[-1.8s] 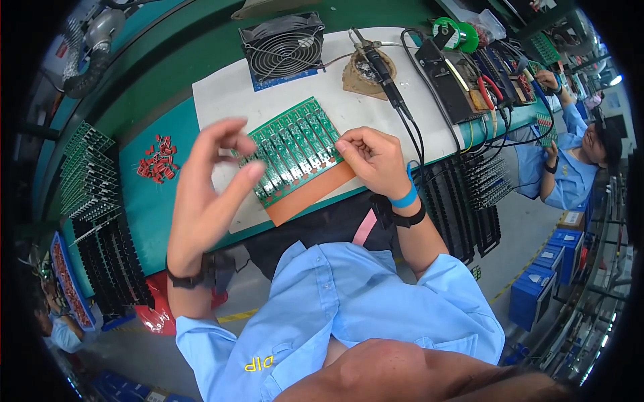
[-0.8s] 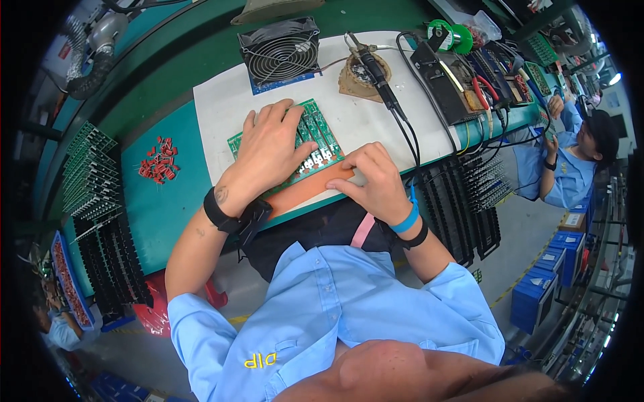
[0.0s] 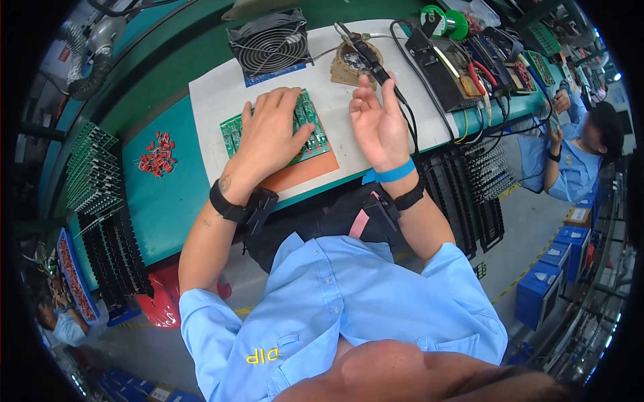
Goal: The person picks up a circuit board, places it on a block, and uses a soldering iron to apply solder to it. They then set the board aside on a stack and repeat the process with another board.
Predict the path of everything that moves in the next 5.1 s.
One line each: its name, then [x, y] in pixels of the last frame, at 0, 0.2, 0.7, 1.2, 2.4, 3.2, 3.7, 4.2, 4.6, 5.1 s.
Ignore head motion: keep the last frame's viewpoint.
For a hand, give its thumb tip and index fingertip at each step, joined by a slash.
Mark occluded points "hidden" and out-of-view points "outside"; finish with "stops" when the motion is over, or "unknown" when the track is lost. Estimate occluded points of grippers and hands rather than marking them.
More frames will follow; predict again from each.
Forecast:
black soldering iron: [376, 68] [384, 66] [399, 96] [378, 133] [371, 133] [375, 139] [360, 135] [359, 135] [373, 133] [367, 138]
right hand: [393, 85]/[373, 77] [412, 86]/[398, 68] [414, 118]/[416, 95] [376, 151]/[377, 129] [367, 157]/[373, 130] [371, 165]/[379, 134] [360, 160]/[363, 132] [360, 160]/[361, 132] [367, 159]/[372, 129] [367, 163]/[374, 131]

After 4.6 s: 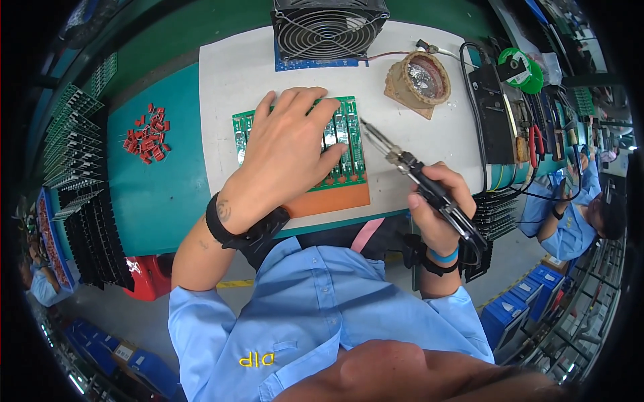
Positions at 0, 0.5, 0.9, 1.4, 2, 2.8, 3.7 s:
black soldering iron: [425, 183] [420, 192] [399, 180] [397, 179] [418, 182] [408, 183] [452, 155]
right hand: [401, 198]/[417, 169] [402, 206]/[423, 176] [386, 199]/[398, 171] [386, 197]/[396, 167] [398, 200]/[410, 170] [393, 194]/[403, 170] [433, 174]/[457, 151]

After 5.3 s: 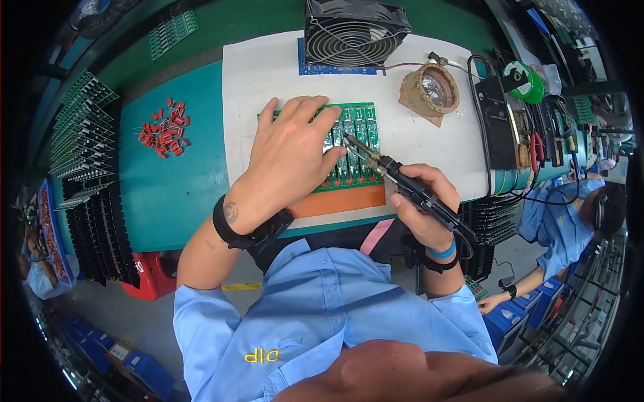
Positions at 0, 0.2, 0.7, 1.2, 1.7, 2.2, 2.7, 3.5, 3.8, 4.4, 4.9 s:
black soldering iron: [404, 182] [403, 181] [413, 189] [398, 180] [396, 181] [463, 151] [454, 150] [448, 158] [450, 150] [453, 147] [455, 145]
green circuit board panel: [173, 34] [173, 34] [173, 34] [173, 34] [173, 34] [173, 34] [173, 34] outside outside [80, 247] [77, 196]
right hand: [390, 198]/[401, 168] [390, 197]/[400, 167] [397, 205]/[410, 173] [384, 197]/[394, 169] [384, 197]/[392, 168] [435, 164]/[452, 142] [436, 161]/[459, 140] [427, 163]/[450, 142] [432, 161]/[453, 140] [438, 157]/[455, 136] [440, 156]/[457, 135]

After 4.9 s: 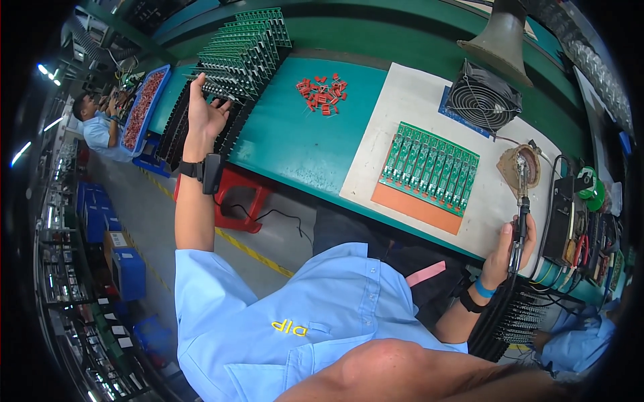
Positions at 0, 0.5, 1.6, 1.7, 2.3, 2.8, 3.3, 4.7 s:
black soldering iron: [522, 221] [522, 220] [522, 222] [523, 222] [522, 227] [522, 229] [526, 229] [464, 218]
green circuit board panel: [213, 87] [216, 87] [244, 83] [244, 83] hidden hidden hidden hidden
green circuit board panel: [221, 85] [222, 82] [248, 79] [248, 79] hidden hidden hidden hidden
left hand: [202, 74]/[209, 80] [208, 78]/[209, 90] [381, 170]/[383, 137] [393, 178]/[401, 140] [424, 162]/[439, 124] [425, 159]/[436, 125] [426, 167]/[440, 131] [421, 169]/[434, 143]
right hand: [508, 225]/[527, 214] [509, 224]/[527, 213] [518, 226]/[530, 216] [517, 227]/[529, 216] [518, 223]/[529, 213] [513, 230]/[527, 221] [519, 237]/[530, 224] [449, 228]/[464, 206]

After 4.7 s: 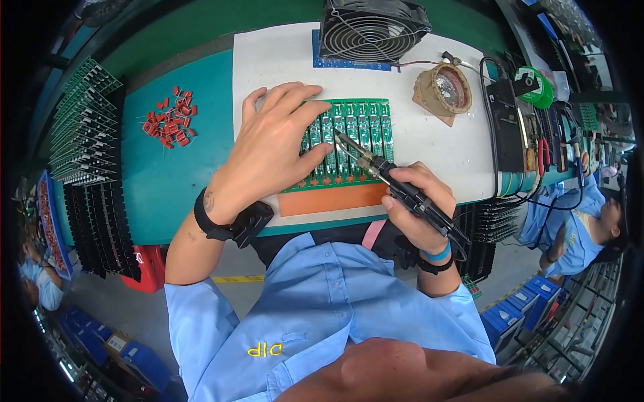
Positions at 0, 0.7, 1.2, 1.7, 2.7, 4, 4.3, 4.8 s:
black soldering iron: [397, 183] [412, 188] [423, 192] [465, 172] [392, 179] [384, 181] [379, 176] [381, 176]

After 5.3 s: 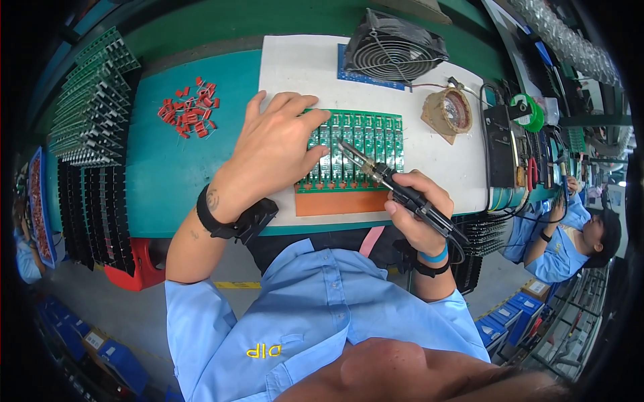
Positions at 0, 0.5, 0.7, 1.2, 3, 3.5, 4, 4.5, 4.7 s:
black soldering iron: [399, 189] [455, 173] [430, 193] [397, 209] [376, 185] [379, 185] [368, 183] stops
right hand: [385, 202]/[392, 175] [433, 178]/[453, 157] [414, 203]/[433, 175] [380, 223]/[390, 194] [365, 202]/[371, 173] [369, 203]/[375, 175] [360, 202]/[365, 172] stops

